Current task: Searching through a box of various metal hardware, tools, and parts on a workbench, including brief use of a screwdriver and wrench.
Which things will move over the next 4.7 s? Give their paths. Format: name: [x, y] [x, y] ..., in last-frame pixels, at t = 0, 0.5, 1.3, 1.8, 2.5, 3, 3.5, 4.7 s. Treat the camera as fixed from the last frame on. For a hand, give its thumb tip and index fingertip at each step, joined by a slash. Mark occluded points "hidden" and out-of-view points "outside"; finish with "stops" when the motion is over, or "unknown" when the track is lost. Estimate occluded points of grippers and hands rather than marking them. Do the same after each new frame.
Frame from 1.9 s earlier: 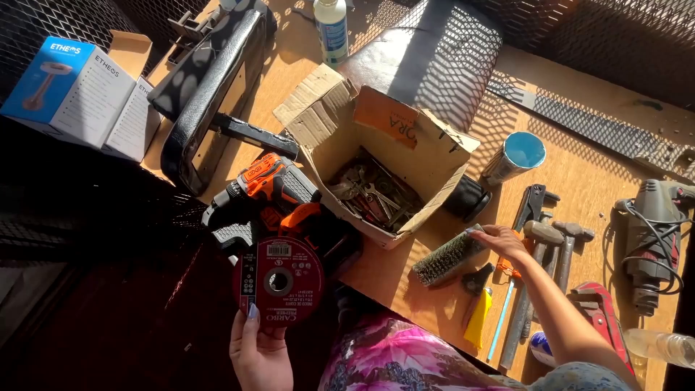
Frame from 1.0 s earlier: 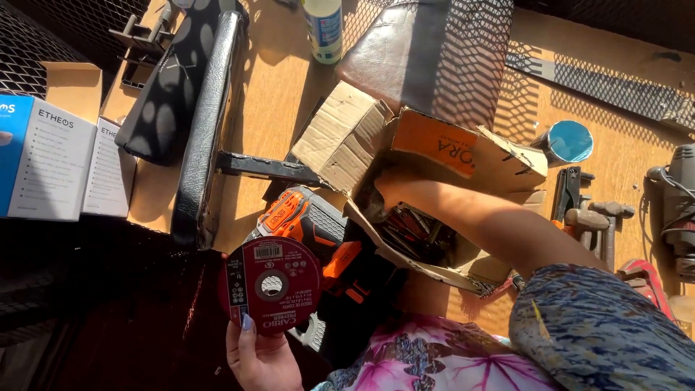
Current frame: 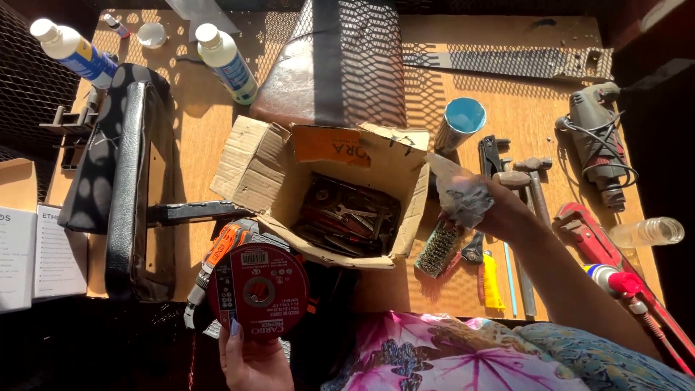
dark red Carbo cutting disc: [258, 291] [268, 327] [241, 300] [246, 299] [256, 271] [273, 265] [264, 249] [252, 261]
small plastic bag of hardware: [462, 195] [427, 225] hidden hidden hidden hidden hidden hidden
small plain black disc: hidden hidden hidden hidden hidden [286, 225] [268, 277] [254, 294]
left hand: [236, 331]/[229, 311] [247, 372]/[238, 359] [217, 336]/[216, 320] [220, 329]/[221, 315] [232, 301]/[231, 287] [255, 300]/[253, 286] [260, 304]/[254, 287] [236, 317]/[229, 297]
right hand: [473, 179]/[445, 194] [430, 217]/[436, 221] [329, 215]/[334, 204] [336, 215]/[332, 202] [325, 201]/[333, 199] [306, 208]/[299, 207] [273, 251]/[281, 247] [356, 214]/[359, 218]

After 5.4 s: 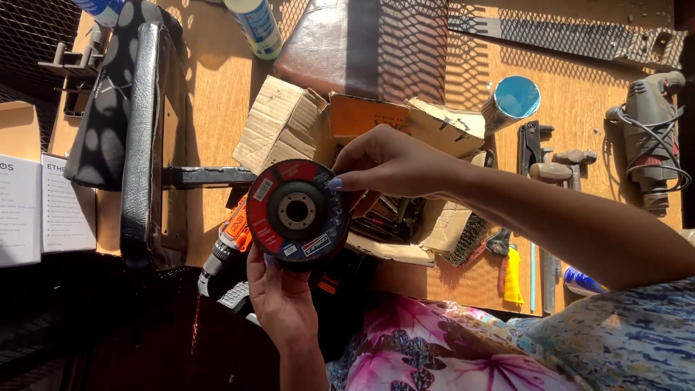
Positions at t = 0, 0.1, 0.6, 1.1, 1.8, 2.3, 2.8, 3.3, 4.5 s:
red and blue flap disc: [296, 211] [288, 217] [248, 233] [238, 248] [248, 250] [308, 248] hidden hidden hidden
black Disco Flap disc: hidden hidden hidden hidden [337, 182] [305, 193] [288, 244] [273, 261] [388, 246]
left hand: [270, 260]/[260, 234] [254, 260]/[252, 236] [241, 258]/[224, 239] [230, 273]/[214, 255] [243, 277]/[227, 257] [285, 254]/[273, 232] [278, 272]/[260, 253] [264, 298]/[245, 281] [374, 284]/[351, 256]
right hand: [333, 184]/[327, 191] [320, 190]/[319, 198] [343, 169]/[354, 175] [327, 216]/[340, 204] [357, 170]/[358, 172] [344, 167]/[332, 175] [366, 217]/[380, 208] [369, 224]/[379, 229] [583, 211]/[553, 176]

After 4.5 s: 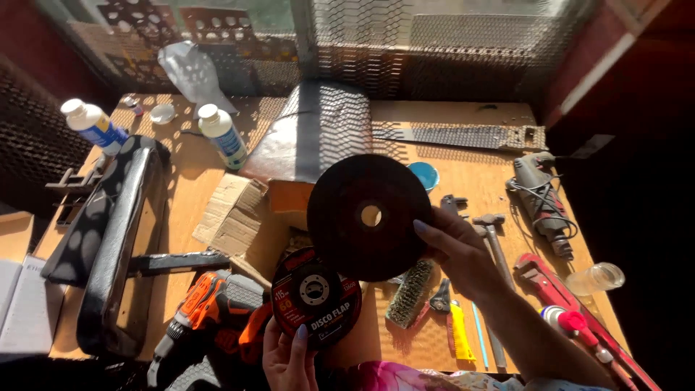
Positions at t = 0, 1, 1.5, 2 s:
large dark grinding disc: [370, 216] outside outside outside
right hand: [418, 227]/[400, 209] outside outside outside

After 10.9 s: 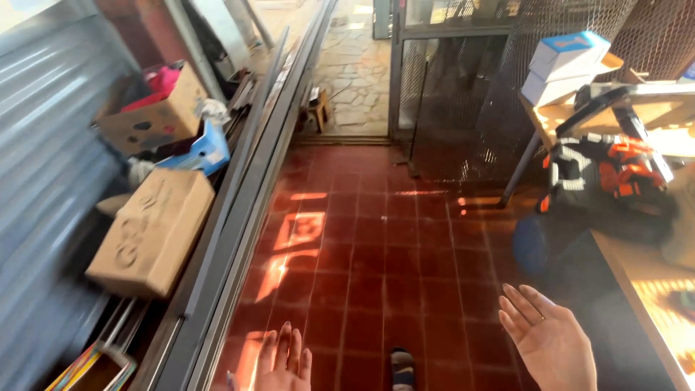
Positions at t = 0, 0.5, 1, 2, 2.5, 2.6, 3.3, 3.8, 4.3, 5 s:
left hand: [230, 369]/[273, 332] [285, 179]/[285, 171] [278, 55]/[294, 45] [302, 9]/[306, 3] outside outside outside outside outside outside
right hand: [545, 299]/[522, 287] [431, 89]/[418, 93] [399, 26]/[390, 32] outside outside outside outside outside outside outside

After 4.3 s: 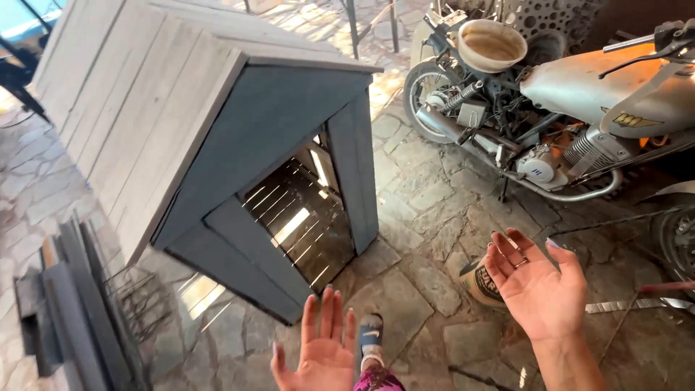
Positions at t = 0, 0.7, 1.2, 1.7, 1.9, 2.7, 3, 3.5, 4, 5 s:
left hand: [278, 342]/[314, 296] [386, 59]/[412, 57] outside outside outside outside outside outside outside outside
right hand: [550, 245]/[514, 234] [526, 88]/[509, 90] outside outside outside outside outside outside outside [459, 17]/[469, 29]

